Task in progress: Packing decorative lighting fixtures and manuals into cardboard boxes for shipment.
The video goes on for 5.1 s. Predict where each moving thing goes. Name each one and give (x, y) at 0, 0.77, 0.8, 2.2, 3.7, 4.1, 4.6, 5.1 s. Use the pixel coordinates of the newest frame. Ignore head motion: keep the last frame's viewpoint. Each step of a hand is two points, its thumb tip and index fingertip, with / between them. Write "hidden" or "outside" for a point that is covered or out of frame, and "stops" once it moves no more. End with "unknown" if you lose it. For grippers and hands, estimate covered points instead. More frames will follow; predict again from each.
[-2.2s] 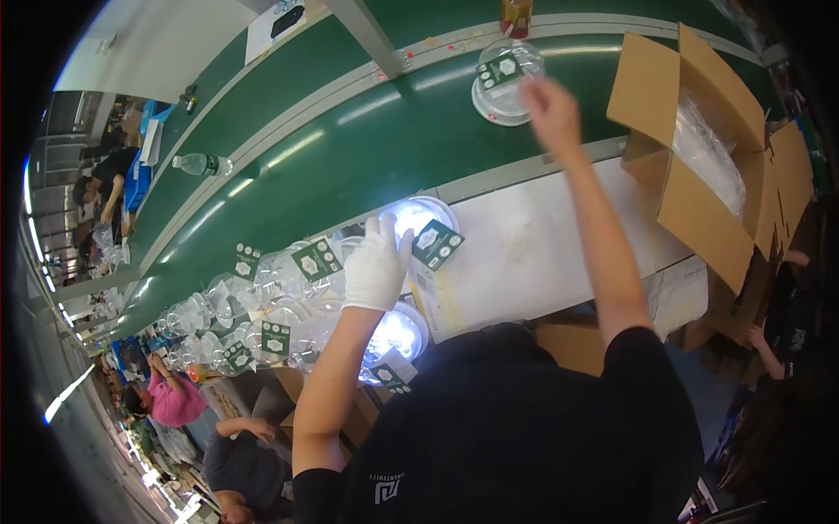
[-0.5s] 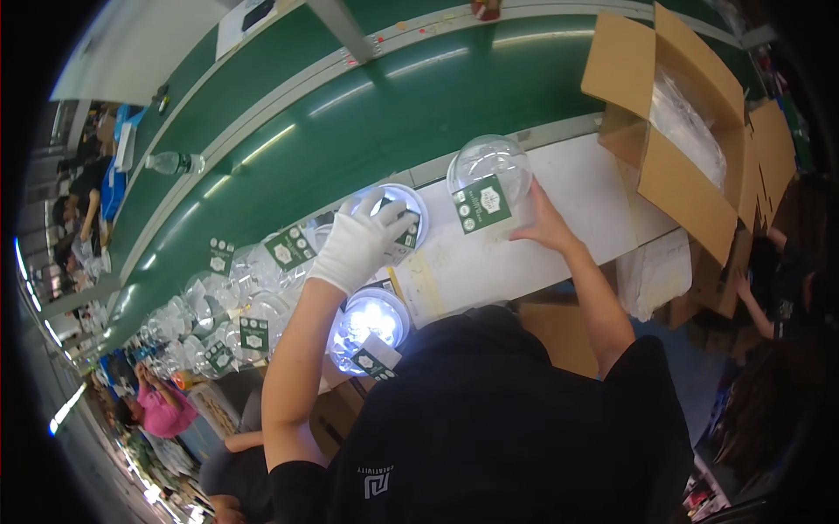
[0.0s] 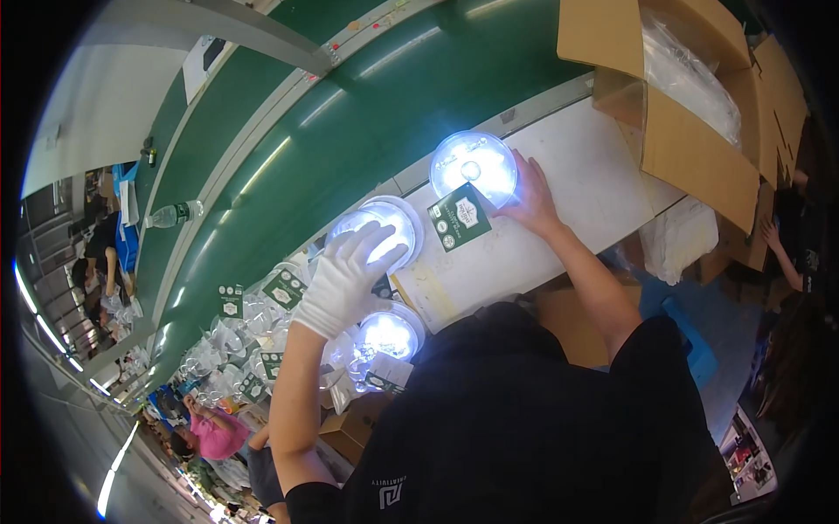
clear LED cloche with green tag: (473, 172) (471, 185) (471, 184) (478, 184) (477, 171) (488, 181) (487, 178) (502, 218)
left hand: (386, 300)/(401, 248) (354, 297)/(382, 280) (360, 300)/(387, 283) (369, 251)/(325, 241) (416, 200)/(422, 159) (499, 170)/(504, 155) (497, 170)/(484, 138) (507, 212)/(508, 187)
right hand: (495, 214)/(512, 152) (495, 216)/(510, 156) (494, 216)/(510, 156) (497, 212)/(509, 158) (491, 213)/(507, 149) (491, 215)/(506, 152) (488, 213)/(506, 153) (505, 238)/(519, 186)

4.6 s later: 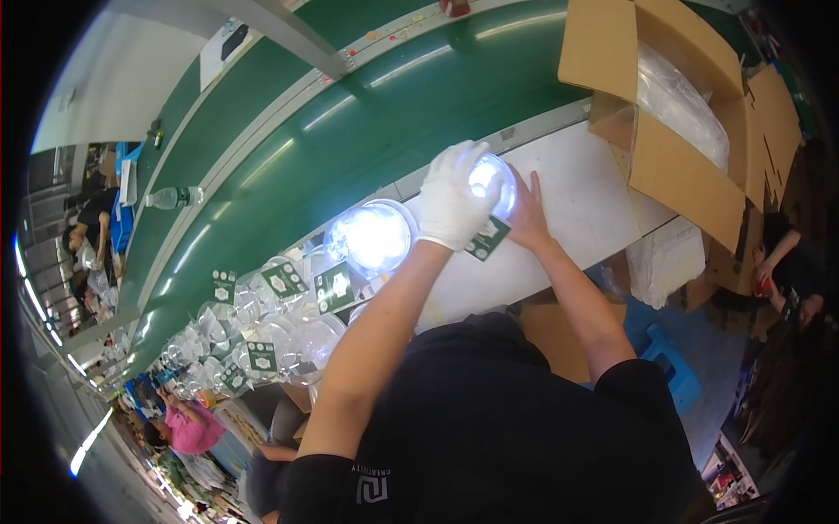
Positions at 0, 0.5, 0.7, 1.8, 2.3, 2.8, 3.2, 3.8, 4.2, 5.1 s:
clear LED cloche with green tag: (485, 187) (495, 230) (486, 228) (487, 220) (478, 228) (490, 233) (496, 233) (485, 224) (480, 218) (484, 215)
left hand: (496, 179)/(486, 148) (502, 218)/(505, 196) (444, 212)/(451, 202) (515, 268)/(525, 227) (523, 199)/(511, 199) (504, 248)/(474, 187) (473, 252)/(470, 187) (499, 238)/(463, 200) (493, 234)/(453, 212) (499, 238)/(451, 209)
right hand: (483, 224)/(504, 167) (497, 249)/(514, 199) (492, 248)/(507, 199) (494, 244)/(504, 199) (496, 257)/(515, 198) (491, 255)/(508, 193) (493, 253)/(512, 191) (496, 249)/(498, 215) (498, 244)/(499, 213) (498, 242)/(509, 198)

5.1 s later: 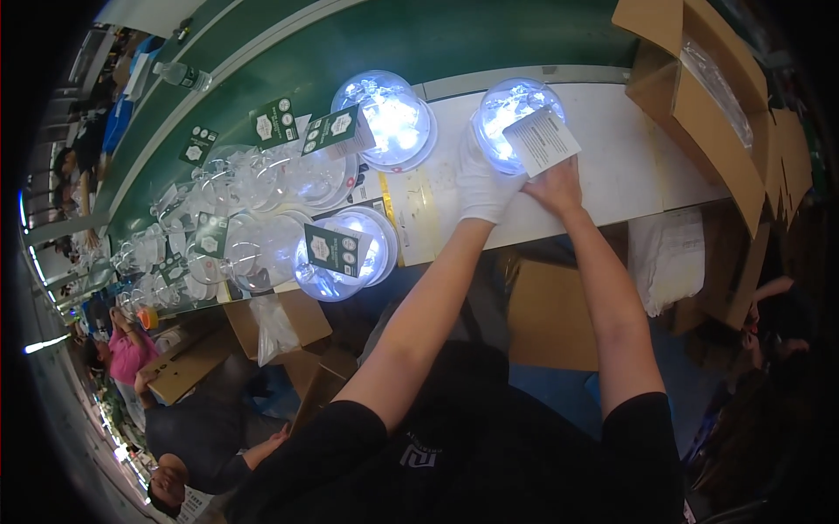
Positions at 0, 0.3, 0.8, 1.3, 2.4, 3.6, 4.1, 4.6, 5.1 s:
long open-top cardboard box: (321, 386) (321, 386) (321, 386) (321, 386) (314, 437) (517, 440) (577, 378) (594, 371) (601, 418)
left hand: (526, 162)/(481, 119) (506, 266)/(502, 233) (412, 339)/(417, 319) (371, 354)/(371, 357) (336, 442)/(342, 442) (368, 399)/(363, 370) (310, 233)/(289, 225) (309, 243)/(313, 225) (321, 231)/(304, 218)
right hand: (515, 183)/(538, 137) (527, 185)/(564, 138) (553, 305)/(586, 273) (586, 300)/(590, 271) (495, 300)/(492, 284) (677, 476)/(703, 445) (722, 422)/(740, 396) (734, 420)/(752, 399) (649, 374)/(645, 356)

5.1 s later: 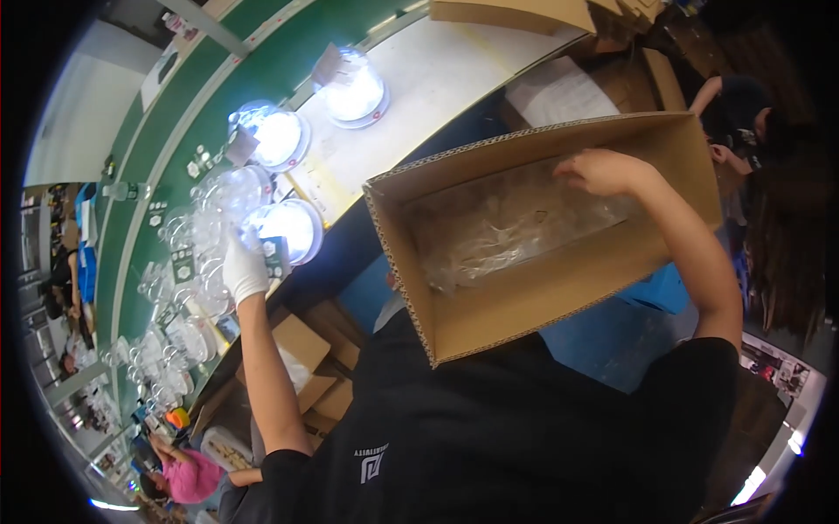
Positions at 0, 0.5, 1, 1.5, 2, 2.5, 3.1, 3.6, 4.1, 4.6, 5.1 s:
clear LED cloche with green tag: (282, 233) (234, 223) (470, 187) (615, 196) (545, 195) (487, 204) (467, 218) (457, 217) stops
left hand: (250, 229)/(238, 230) (164, 261)/(164, 257) (255, 91)/(257, 126) (630, 229)/(640, 192) (547, 171)/(525, 166) (499, 202)/(496, 192) (479, 214)/(476, 208) (479, 227)/(482, 222) (479, 235)/(486, 229) (468, 229)/(470, 225) (472, 231)/(467, 214)
right hand: (571, 183)/(557, 173) (527, 204)/(505, 195) (607, 248)/(549, 202) (647, 239)/(583, 189) (553, 233)/(538, 225) (542, 245)/(532, 247) (513, 200)/(496, 201) (493, 191)/(479, 181) (491, 192)/(477, 182) (485, 193)/(468, 177) (491, 192)/(474, 180)

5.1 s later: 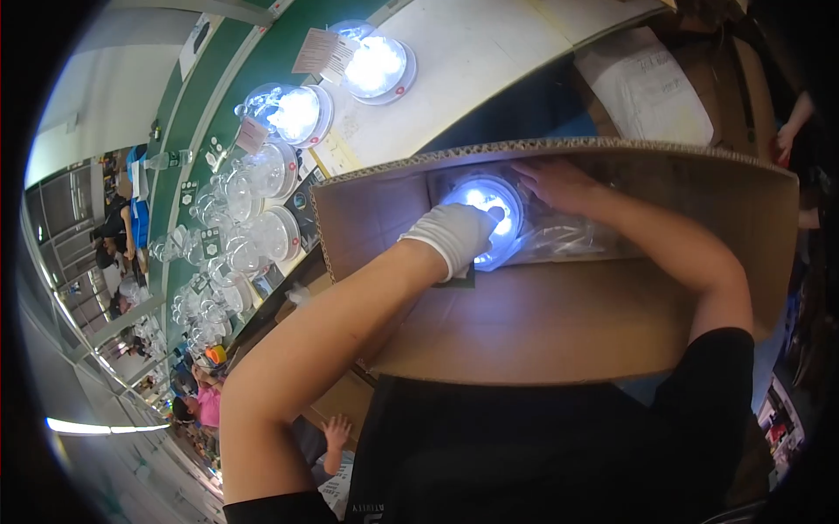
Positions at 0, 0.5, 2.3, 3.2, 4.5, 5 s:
clear LED cloche with green tag: (370, 64) (370, 64) (284, 15) (682, 307) (596, 235) (586, 223)
left hand: (489, 244)/(489, 221) (424, 92)/(445, 69) (119, 142)/(119, 125) (688, 282)/(685, 261) (606, 256)/(605, 234) (595, 246)/(597, 221)
right hand: (536, 187)/(518, 169) (565, 260)/(559, 243) (649, 285)/(629, 276) (701, 241)/(683, 218) (631, 209)/(603, 188) (623, 219)/(611, 188)

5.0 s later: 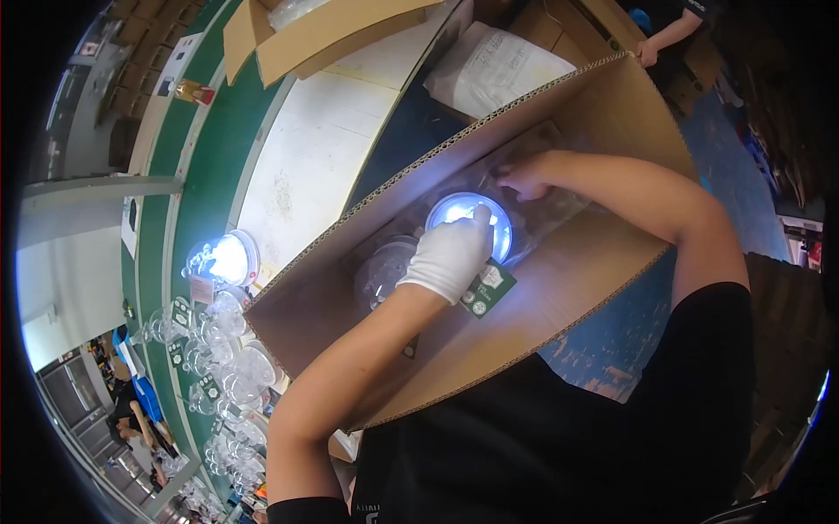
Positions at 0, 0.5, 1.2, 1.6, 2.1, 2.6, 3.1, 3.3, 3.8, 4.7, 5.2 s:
clear LED cloche with green tag: (468, 231) (471, 225) (475, 220) (436, 246) stops
clear LED cloche with green tag: hidden hidden (165, 287) (165, 287) (163, 280) (174, 254) (133, 248) (114, 294) (262, 367) (288, 302) (293, 293)
left hand: (484, 244)/(473, 224) (488, 229)/(476, 214) (487, 223)/(485, 210) (470, 262)/(454, 249) (140, 261)/(135, 248) (157, 254)/(155, 251) (116, 244)/(115, 241) (92, 286)/(96, 285) (222, 365)/(226, 369) (243, 311)/(246, 313) (258, 335)/(231, 324)
right hand: (522, 202)/(499, 184) (525, 210)/(497, 189) (534, 200)/(515, 176) (562, 234)/(538, 216) (499, 285)/(490, 265) (521, 279)/(520, 271) (494, 286)/(490, 263) outside/(355, 520) (324, 475)/(298, 462) (314, 322)/(308, 287) (327, 307)/(315, 288)

